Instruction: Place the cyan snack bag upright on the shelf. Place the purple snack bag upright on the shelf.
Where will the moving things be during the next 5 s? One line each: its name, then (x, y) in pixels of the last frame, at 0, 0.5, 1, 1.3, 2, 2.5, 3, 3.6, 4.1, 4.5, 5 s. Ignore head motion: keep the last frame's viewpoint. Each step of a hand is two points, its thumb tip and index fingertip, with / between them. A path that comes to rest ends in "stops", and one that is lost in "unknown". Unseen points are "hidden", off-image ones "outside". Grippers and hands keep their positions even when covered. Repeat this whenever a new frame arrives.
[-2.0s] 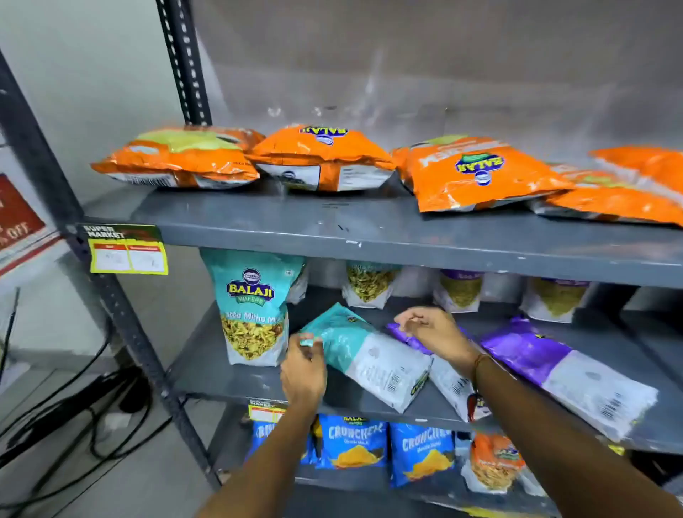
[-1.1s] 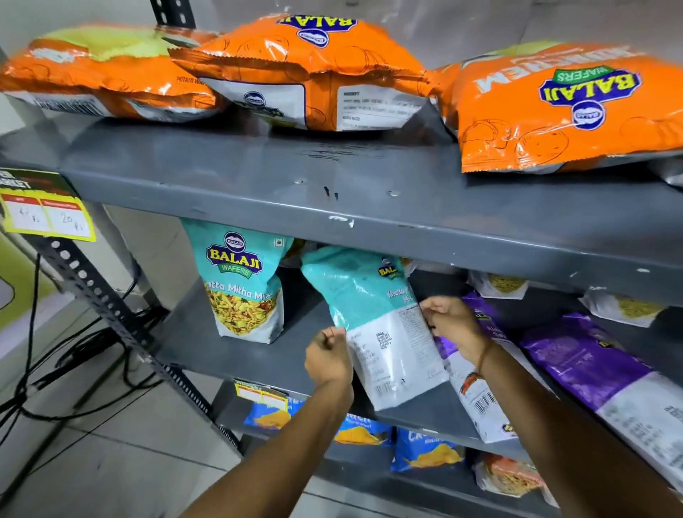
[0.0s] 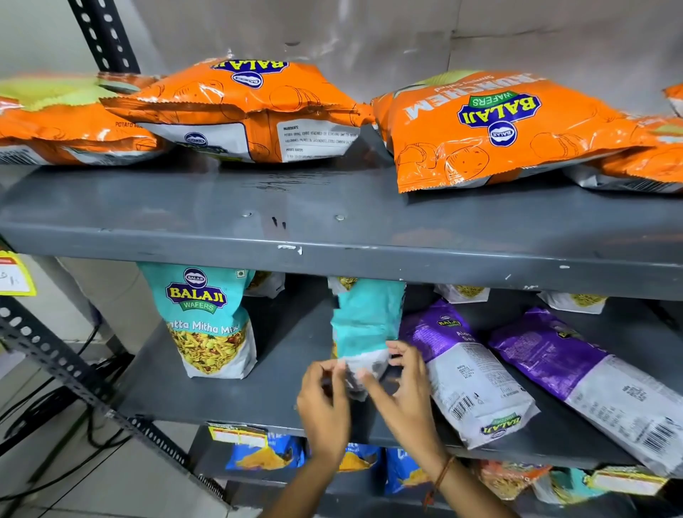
cyan Balaji snack bag: (366, 333) (384, 334) (374, 330) (363, 332) (361, 337) stops
purple Aloo Sev snack bag: (465, 372) (465, 372) (465, 372) (465, 372) (466, 374) (481, 357) (517, 350) (539, 358) (540, 357) (526, 352) (534, 351)
left hand: (337, 364)/(341, 368) (339, 297)/(341, 286) (335, 316)/(341, 314) (322, 327)/(325, 324) (427, 384)/(429, 389) (432, 361)/(438, 371) (454, 350)/(461, 349) (535, 426)/(517, 397) (471, 334)/(465, 315) (487, 343)/(487, 340) (592, 417)/(577, 406)
right hand: (361, 374)/(383, 349) (395, 359)/(400, 333) (407, 336)/(397, 336) (394, 340)/(381, 337) (513, 382)/(506, 384) (518, 350)/(512, 349) (559, 365)/(558, 362) (537, 422)/(553, 381) (554, 393)/(566, 387) (554, 370)/(549, 359) (663, 371)/(652, 354)

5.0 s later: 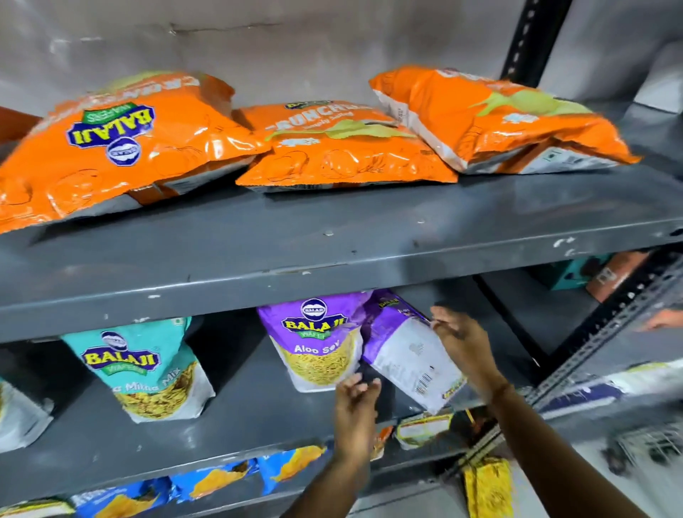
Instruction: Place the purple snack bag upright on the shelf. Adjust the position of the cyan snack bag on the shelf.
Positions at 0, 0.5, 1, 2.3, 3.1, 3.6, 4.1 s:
purple Aloo Sev snack bag: (411, 350) (405, 347) (431, 306) (442, 306) (441, 311) (460, 321) (460, 321)
left hand: (376, 386)/(365, 379) (385, 365)/(383, 377) (405, 312)/(406, 307) (448, 332)/(428, 306) (456, 355)/(418, 329) (322, 385)/(267, 363) (322, 383)/(299, 356)
right hand: (435, 328)/(428, 315) (441, 335)/(441, 335) (487, 298)/(481, 294) (480, 327)/(472, 311) (458, 362)/(466, 316) (365, 385)/(375, 331) (343, 383)/(351, 352)

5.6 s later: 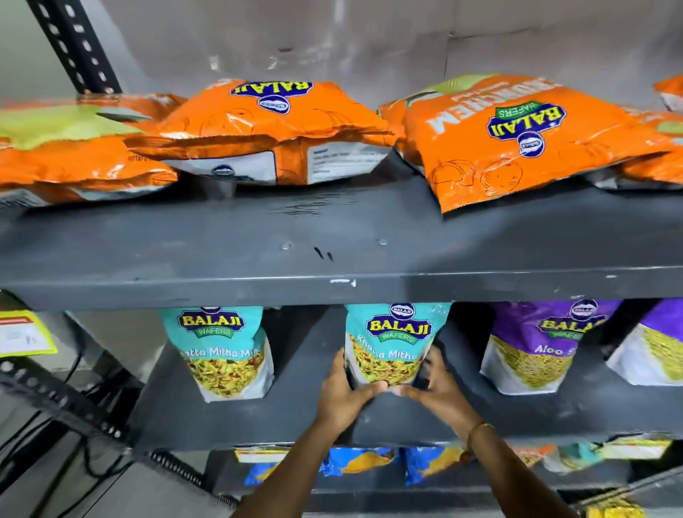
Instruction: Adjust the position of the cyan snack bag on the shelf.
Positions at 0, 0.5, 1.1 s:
cyan Balaji snack bag: (222, 351) (222, 351) (236, 344)
left hand: (388, 386)/(357, 349) (248, 390)/(185, 366) (243, 388)/(208, 358)
right hand: (393, 391)/(409, 345) (261, 399)/(277, 348) (260, 390)/(275, 353)

